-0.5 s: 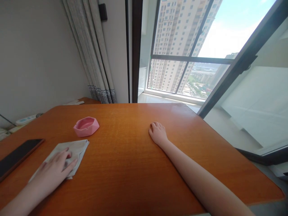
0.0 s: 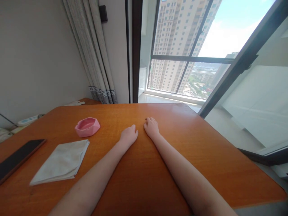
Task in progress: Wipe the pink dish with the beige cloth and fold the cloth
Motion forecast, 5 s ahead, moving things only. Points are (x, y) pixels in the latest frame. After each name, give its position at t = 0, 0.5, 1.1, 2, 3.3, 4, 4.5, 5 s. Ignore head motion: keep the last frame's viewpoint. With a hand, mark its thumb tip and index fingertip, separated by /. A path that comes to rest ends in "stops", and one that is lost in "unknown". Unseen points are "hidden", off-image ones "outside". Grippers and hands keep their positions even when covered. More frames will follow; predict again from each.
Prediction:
pink dish: (87, 127) (87, 127) (87, 127) (87, 127) (134, 126) (135, 130) stops
beige cloth: (62, 161) (62, 161) (62, 161) (62, 161) (62, 161) (62, 161) (90, 144) (119, 127)
left hand: (137, 131)/(136, 132) (138, 129)/(138, 131) (137, 131)/(139, 130) (137, 131)/(139, 131) (136, 137)/(133, 135) (112, 129)/(116, 125) unknown
right hand: (146, 122)/(145, 120) (139, 128)/(138, 128) (138, 129)/(139, 130) (138, 129)/(138, 130) (148, 119)/(145, 119) (148, 120)/(145, 120) (145, 122)/(143, 122) (148, 116)/(145, 120)

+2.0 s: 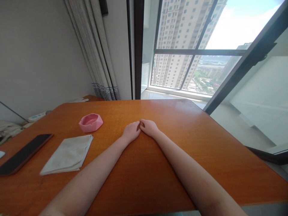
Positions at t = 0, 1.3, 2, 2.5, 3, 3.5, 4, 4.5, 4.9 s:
pink dish: (91, 122) (135, 122) (137, 126) (137, 126) (137, 126) (137, 126) (134, 121) (131, 120) (131, 117)
beige cloth: (69, 154) (69, 154) (69, 154) (93, 139) (120, 122) (153, 106) (140, 127) (139, 126) (141, 124)
left hand: (140, 128)/(141, 127) (138, 133)/(136, 131) (114, 125)/(118, 121) unknown
right hand: (140, 125)/(140, 126) (151, 115)/(147, 115) (150, 116)/(147, 116) (148, 118)/(145, 118) (150, 112)/(148, 116) (154, 103)/(152, 101) (140, 136)/(136, 129) (136, 133)/(136, 134) (137, 131)/(137, 131)

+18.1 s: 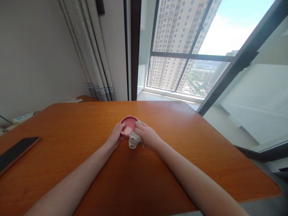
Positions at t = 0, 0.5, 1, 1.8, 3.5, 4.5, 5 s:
pink dish: hidden (128, 123) (129, 125) (129, 125) (131, 126) (130, 128) (129, 128)
beige cloth: (135, 137) (129, 137) (135, 135) (135, 136) (142, 128) (142, 128) (145, 126)
right hand: (136, 137)/(134, 134) (130, 140)/(127, 131) (136, 135)/(133, 133) (136, 137)/(131, 133) (137, 128)/(140, 119) (137, 127)/(138, 117) (140, 125)/(138, 117)

